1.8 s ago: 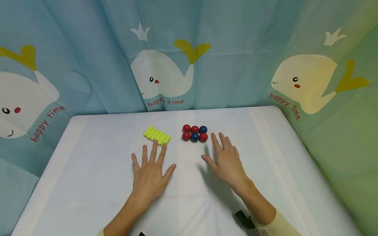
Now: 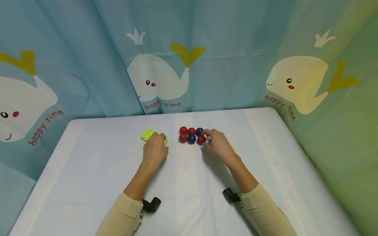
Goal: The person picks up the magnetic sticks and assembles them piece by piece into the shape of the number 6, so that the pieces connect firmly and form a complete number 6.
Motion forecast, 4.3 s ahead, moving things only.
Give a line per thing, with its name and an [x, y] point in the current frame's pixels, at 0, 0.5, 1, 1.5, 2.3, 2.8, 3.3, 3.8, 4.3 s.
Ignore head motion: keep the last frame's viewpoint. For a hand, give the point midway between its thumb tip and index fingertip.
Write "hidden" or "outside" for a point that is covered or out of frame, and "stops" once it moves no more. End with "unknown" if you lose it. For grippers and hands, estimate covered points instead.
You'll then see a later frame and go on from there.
red magnetic ball: [201, 140] [203, 142] [205, 144] [202, 149] [196, 150] stops
yellow-green magnetic stick: [165, 141] [166, 143] [167, 147] [175, 148] [182, 152] stops
left hand: [173, 143] [173, 145] [172, 147] [182, 148] [190, 151] [193, 151] [193, 152] [192, 152] [184, 145]
right hand: [210, 140] [210, 142] [212, 144] [209, 148] [203, 151] stops

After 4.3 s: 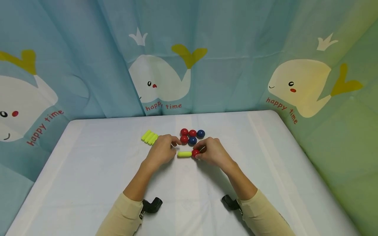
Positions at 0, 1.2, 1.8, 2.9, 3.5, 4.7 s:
red magnetic ball: [184, 140] [184, 140] [179, 143] [169, 152] [172, 154] [173, 154]
left hand: [185, 148] [194, 142] [189, 142] [179, 153] stops

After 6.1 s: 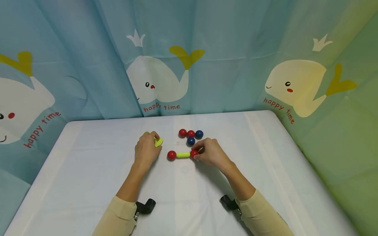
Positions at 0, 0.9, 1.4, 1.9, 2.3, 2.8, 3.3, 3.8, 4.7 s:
yellow-green magnetic stick: [159, 142] [160, 143] [160, 144] [166, 152] [170, 160] [171, 163] stops
left hand: [166, 142] [168, 142] [168, 145] [175, 153] [178, 160] [180, 163] [179, 164] [179, 164] [178, 155]

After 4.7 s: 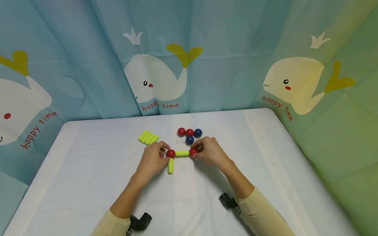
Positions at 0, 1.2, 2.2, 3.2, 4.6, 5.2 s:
blue magnetic ball: [189, 140] [189, 140] [190, 141] [191, 143] [174, 178] [171, 177]
right hand: [199, 153] [199, 152] [197, 141] [197, 144] [181, 179] [179, 178]

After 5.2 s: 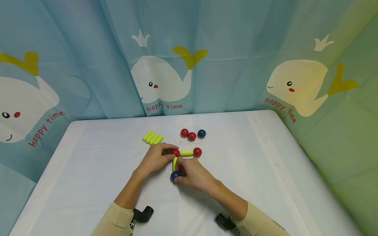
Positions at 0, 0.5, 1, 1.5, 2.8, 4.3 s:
left hand: [183, 153] [183, 153] [184, 153] [184, 153] [183, 153] [167, 140]
right hand: [183, 177] [186, 174] [197, 157] [204, 151] stops

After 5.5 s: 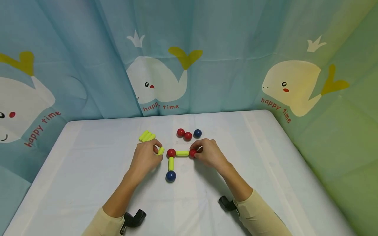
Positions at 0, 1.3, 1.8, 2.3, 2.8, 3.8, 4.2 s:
yellow-green magnetic stick: [161, 151] [166, 184] [170, 191] stops
left hand: [169, 152] [174, 182] [177, 189] [177, 190] [177, 190] [177, 190] [175, 184]

